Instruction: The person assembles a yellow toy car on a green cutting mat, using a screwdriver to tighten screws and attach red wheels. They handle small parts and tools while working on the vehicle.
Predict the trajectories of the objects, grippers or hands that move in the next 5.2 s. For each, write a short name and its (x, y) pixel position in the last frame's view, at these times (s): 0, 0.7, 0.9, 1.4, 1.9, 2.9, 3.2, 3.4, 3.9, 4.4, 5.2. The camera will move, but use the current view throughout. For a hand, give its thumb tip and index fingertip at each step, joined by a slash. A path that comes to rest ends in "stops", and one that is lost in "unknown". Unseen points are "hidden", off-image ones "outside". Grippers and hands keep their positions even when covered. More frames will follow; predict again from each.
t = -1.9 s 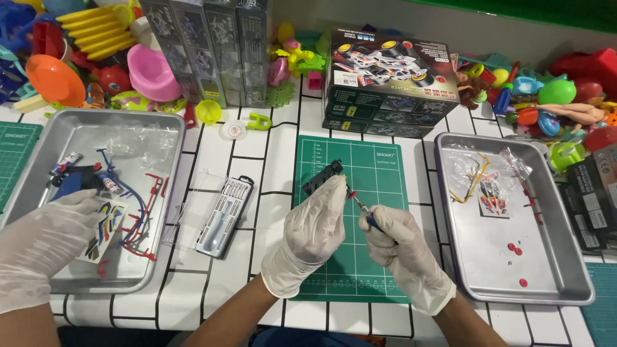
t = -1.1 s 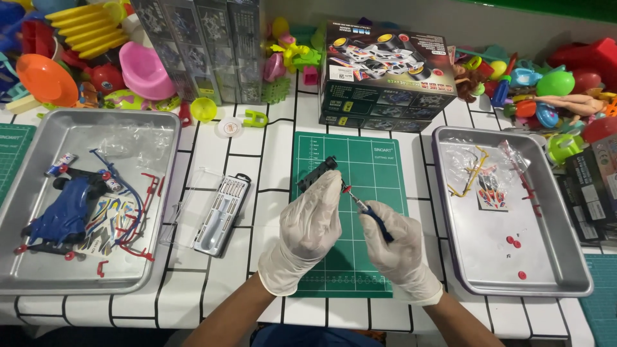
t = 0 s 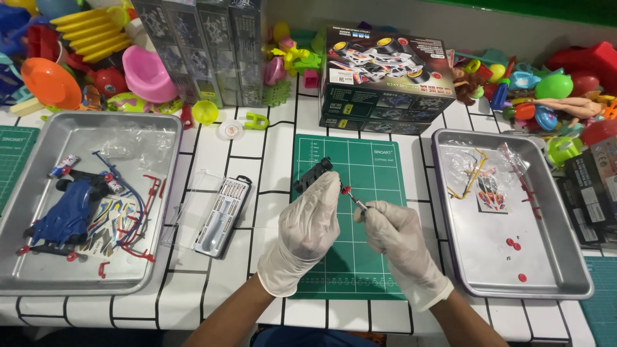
blue-handled screwdriver: (363, 208) (364, 212) (369, 215) (373, 215) (373, 216) (371, 217) (364, 211) (373, 215) (370, 216) (374, 215) (365, 207)
left hand: (331, 192)/(336, 181) (335, 191)/(335, 181) (330, 194)/(332, 181) (332, 189)/(334, 181) (334, 194)/(337, 181) (336, 194)/(337, 182) (336, 193)/(335, 185) (334, 190)/(332, 181) (344, 188)/(321, 199) (336, 186)/(330, 176) (341, 189)/(315, 216)
right hand: (367, 211)/(356, 223) (361, 215)/(369, 201) (363, 217)/(371, 206) (362, 217)/(363, 218) (368, 218)/(360, 209) (367, 219)/(366, 206) (371, 209)/(360, 225) (363, 218)/(367, 218) (370, 212)/(367, 203) (359, 217)/(356, 209) (370, 210)/(359, 219)

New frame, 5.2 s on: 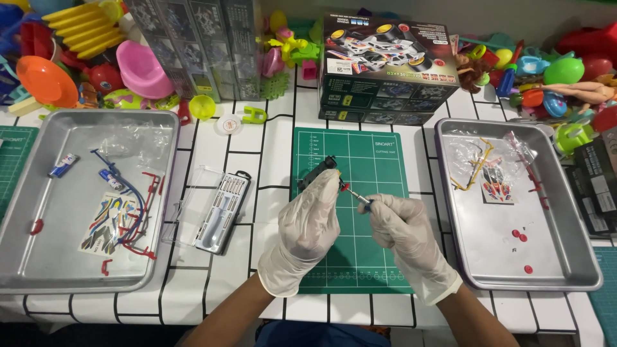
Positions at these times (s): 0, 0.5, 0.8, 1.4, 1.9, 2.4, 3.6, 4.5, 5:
blue-handled screwdriver: (365, 202) (367, 207) (376, 211) (380, 212) (379, 212) (377, 211) (372, 209) (364, 201) (368, 206)
left hand: (340, 185)/(310, 215) (335, 183)/(303, 223) (343, 183)/(330, 184) (333, 183)/(299, 229) (339, 184)/(320, 196) (333, 182)/(301, 208) (336, 179)/(329, 170) (334, 182)/(300, 222) (339, 181)/(301, 228)
right hand: (371, 206)/(360, 215) (362, 211)/(371, 197) (369, 213)/(370, 210) (364, 207)/(374, 200) (368, 207)/(370, 208) (365, 208)/(367, 203) (357, 208)/(365, 195) (368, 201)/(364, 218) (366, 210)/(371, 195)

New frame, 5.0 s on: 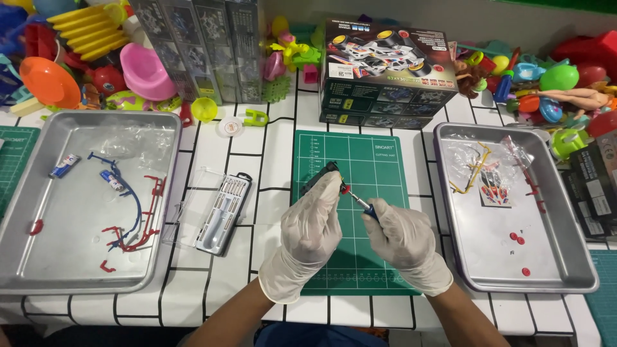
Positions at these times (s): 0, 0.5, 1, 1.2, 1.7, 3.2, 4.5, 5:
yellow toy car with black chassis: (321, 177) (324, 174) (326, 175) (328, 172) (333, 171) (327, 224) (373, 225) (352, 218)
blue-handled screwdriver: (368, 209) (365, 206) (365, 210) (368, 210) (382, 190) (373, 201) (325, 186) (325, 186)
left hand: (340, 185)/(304, 231) (338, 189)/(338, 178) (336, 186)/(332, 174) (339, 189)/(325, 184) (332, 183)/(332, 171) (301, 190)/(304, 187) (360, 269)/(340, 209) (359, 261)/(311, 200)
right hand: (366, 213)/(372, 199) (370, 211)/(359, 221) (358, 213)/(365, 200) (366, 213)/(369, 204) (382, 197)/(372, 208) (362, 202)/(369, 184) (529, 247)/(525, 235) (530, 246)/(521, 232)

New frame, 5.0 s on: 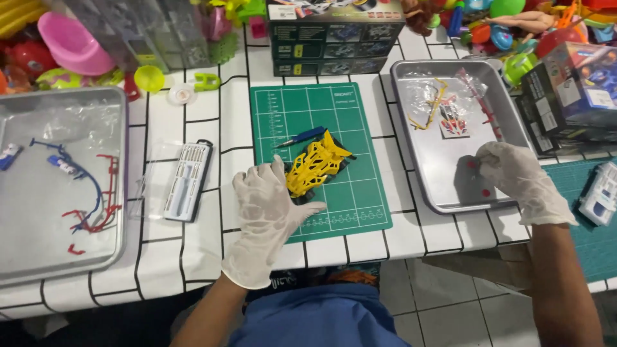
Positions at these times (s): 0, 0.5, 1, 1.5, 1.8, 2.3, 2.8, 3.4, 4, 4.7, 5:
yellow toy car with black chassis: (314, 166) (323, 182) stops
left hand: (327, 207)/(273, 155) (303, 233)/(284, 190) (298, 228)/(291, 201) (300, 220)/(292, 206) (300, 221)/(292, 208) (301, 222)/(293, 209) (293, 229)/(277, 205) (306, 256)/(300, 235) (342, 254)/(329, 230) (318, 218)/(324, 221) (315, 232)/(320, 228)
right hand: (488, 170)/(479, 159) (490, 169)/(487, 159) (402, 202)/(402, 195) (335, 226)/(334, 221) (333, 230)/(334, 223) (330, 232)/(338, 218) (479, 187)/(474, 177) (479, 179)/(478, 177) (376, 224)/(375, 214) (337, 215)/(340, 210) (341, 218)/(341, 218)

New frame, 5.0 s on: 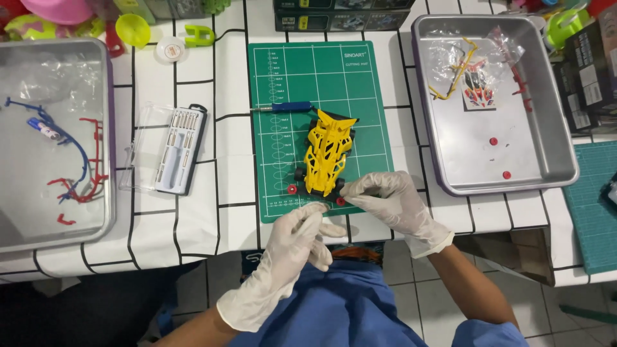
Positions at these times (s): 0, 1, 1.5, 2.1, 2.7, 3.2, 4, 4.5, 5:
small red roller wheel: (340, 200) (343, 208) (342, 211) (340, 211) (343, 211) (343, 212) (342, 213) (351, 209) (342, 195)
left hand: (320, 212)/(325, 206) (324, 196)/(325, 222) (322, 199)/(332, 225) (326, 200)/(331, 232) (315, 201)/(319, 227) (315, 201)/(315, 230) (331, 203)/(336, 226) (330, 201)/(331, 224) (335, 198)/(331, 219)
right hand: (348, 197)/(348, 197) (343, 208)/(347, 203) (344, 217)/(340, 209) (342, 214)/(334, 210) (345, 212)/(339, 209) (346, 215)/(345, 210) (345, 213)/(337, 211) (355, 205)/(355, 205) (344, 195)/(345, 195)

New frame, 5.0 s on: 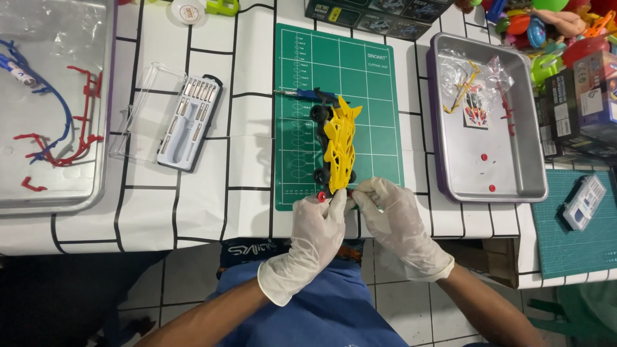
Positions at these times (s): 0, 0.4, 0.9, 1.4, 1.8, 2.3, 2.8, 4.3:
yellow toy car with black chassis: (338, 147) (332, 147) (327, 151) (322, 158) (331, 129) (344, 94) (340, 89) (355, 95)
blue-handled screwdriver: (309, 94) (309, 94) (309, 94) (326, 86) (419, 128) (393, 142) (371, 158) (358, 159)
small red roller wheel: (351, 193) (356, 192) (346, 195) (333, 208) (335, 176) (332, 141) (323, 136) (328, 139)
left hand: (347, 195)/(340, 215) (340, 186)/(325, 224) (327, 184)/(321, 214) (319, 197)/(323, 219) (328, 167)/(328, 178) (333, 127)/(331, 128) (319, 122)/(304, 136) (325, 127)/(316, 138)
right hand: (356, 193)/(357, 193) (359, 198)/(365, 184) (376, 156)/(376, 144) (326, 94)/(328, 87) (424, 133)/(411, 115) (378, 144)/(373, 138) (356, 158)/(356, 149) (348, 161)/(353, 148)

